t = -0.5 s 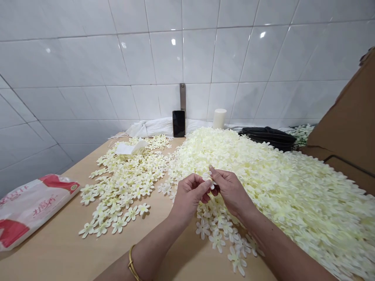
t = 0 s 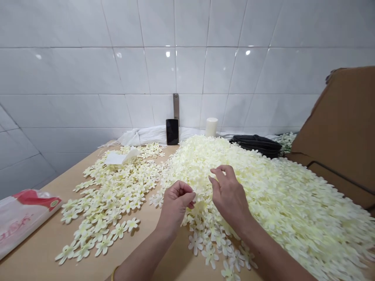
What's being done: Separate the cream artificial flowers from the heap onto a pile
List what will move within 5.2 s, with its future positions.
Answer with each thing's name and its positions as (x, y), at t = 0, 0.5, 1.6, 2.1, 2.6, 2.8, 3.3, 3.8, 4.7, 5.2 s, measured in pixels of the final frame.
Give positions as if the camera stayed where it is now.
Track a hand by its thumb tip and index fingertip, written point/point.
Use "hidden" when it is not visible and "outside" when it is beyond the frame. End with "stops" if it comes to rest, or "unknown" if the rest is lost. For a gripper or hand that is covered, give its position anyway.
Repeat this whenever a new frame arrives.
cream artificial flower stack: (196, 196) (193, 190) (197, 192) (201, 191) (201, 193) (198, 191) (195, 189) (202, 189) (197, 188) (198, 187)
left hand: (197, 193)/(192, 194) (196, 193)/(194, 190) (197, 188)/(195, 195) (204, 193)/(199, 196) (205, 193)/(201, 196) (197, 189)/(196, 195) (194, 188)/(194, 194) (204, 193)/(200, 197) (198, 191)/(196, 198) (200, 190)/(199, 191)
right hand: (213, 177)/(207, 173) (198, 190)/(195, 198) (213, 175)/(210, 171) (199, 181)/(205, 195) (199, 178)/(208, 198) (201, 180)/(205, 198) (199, 182)/(196, 182) (200, 179)/(209, 195) (201, 181)/(197, 177) (199, 181)/(204, 193)

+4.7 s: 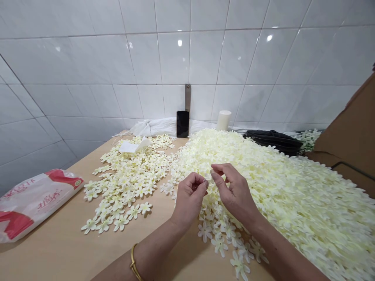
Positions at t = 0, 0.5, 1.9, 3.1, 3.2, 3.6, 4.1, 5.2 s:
cream artificial flower stack: (209, 180) (210, 178) (169, 192) (201, 186) (199, 186) (199, 191) hidden (200, 185)
left hand: (210, 182)/(207, 188) (212, 182)/(211, 182) (168, 192)/(166, 199) (202, 179)/(206, 190) (202, 178)/(204, 187) (204, 194)/(200, 192) (209, 196)/(203, 195) (202, 188)/(195, 189)
right hand: (214, 173)/(209, 169) (212, 172)/(216, 185) (197, 184)/(194, 187) unknown

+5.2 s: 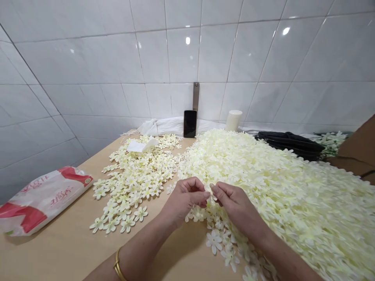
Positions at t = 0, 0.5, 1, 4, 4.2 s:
cream artificial flower stack: (210, 193) (198, 191) (197, 180) hidden (205, 250)
left hand: (213, 196)/(205, 197) (206, 195)/(204, 189) (199, 181)/(198, 180) (236, 262)/(240, 253) (208, 250)/(208, 246)
right hand: (212, 188)/(222, 208) (211, 201)/(197, 192) (207, 202)/(195, 183) outside/(179, 211) (214, 271)/(202, 206)

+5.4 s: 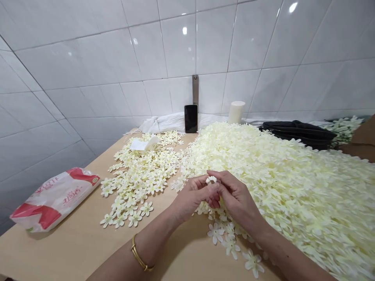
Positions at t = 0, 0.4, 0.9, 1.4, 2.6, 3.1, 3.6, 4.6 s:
left hand: (217, 180)/(220, 191) (218, 183)/(221, 194) (223, 189)/(220, 184) (213, 182)/(206, 184) (214, 184)/(207, 187) (211, 183)/(206, 183) (214, 179)/(214, 185) (221, 186)/(216, 187)
right hand: (215, 182)/(206, 175) (212, 182)/(206, 178) (218, 180)/(225, 195) (208, 178)/(216, 191) (222, 170)/(226, 185) (229, 174)/(223, 168) (214, 181)/(213, 186) (215, 179)/(220, 189)

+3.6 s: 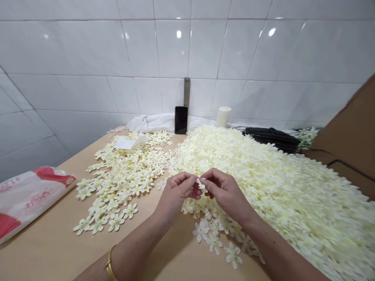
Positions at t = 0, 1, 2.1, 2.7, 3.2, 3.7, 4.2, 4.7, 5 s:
left hand: (201, 178)/(200, 184) (207, 184)/(203, 186) (204, 184)/(199, 184) (205, 184)/(199, 187) (206, 186)/(201, 187) (203, 184)/(197, 186) (199, 180)/(195, 179) (201, 181)/(198, 184) (204, 181)/(202, 187)
right hand: (200, 180)/(200, 185) (202, 178)/(206, 188) (203, 178)/(202, 181) (201, 175)/(210, 190) (200, 177)/(205, 185) (208, 168)/(209, 185) (214, 166)/(219, 184) (201, 180)/(200, 177) (200, 182)/(200, 183)

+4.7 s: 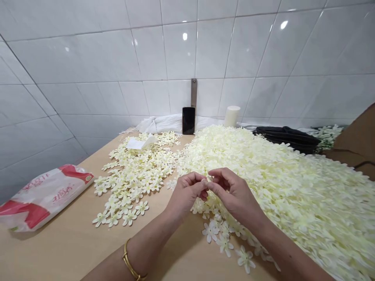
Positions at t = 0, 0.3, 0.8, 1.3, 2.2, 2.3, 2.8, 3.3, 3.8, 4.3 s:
cream artificial flower stack: (207, 180) (212, 184) (206, 182) (216, 192) (207, 187) (207, 181) (205, 186) (196, 178) (194, 184) (202, 187)
left hand: (211, 181)/(208, 184) (214, 181)/(212, 187) (213, 182)/(206, 185) (222, 190)/(210, 193) (213, 186)/(204, 189) (211, 185)/(203, 189) (205, 184)/(204, 188) (199, 179)/(191, 182) (198, 183)/(190, 182) (205, 185)/(199, 185)
right hand: (210, 180)/(210, 177) (209, 182)/(209, 182) (209, 181)/(210, 188) (213, 176)/(220, 192) (215, 184)/(212, 192) (214, 184)/(211, 190) (215, 187)/(211, 192) (224, 177)/(225, 182) (233, 174)/(230, 179) (198, 181)/(202, 183)

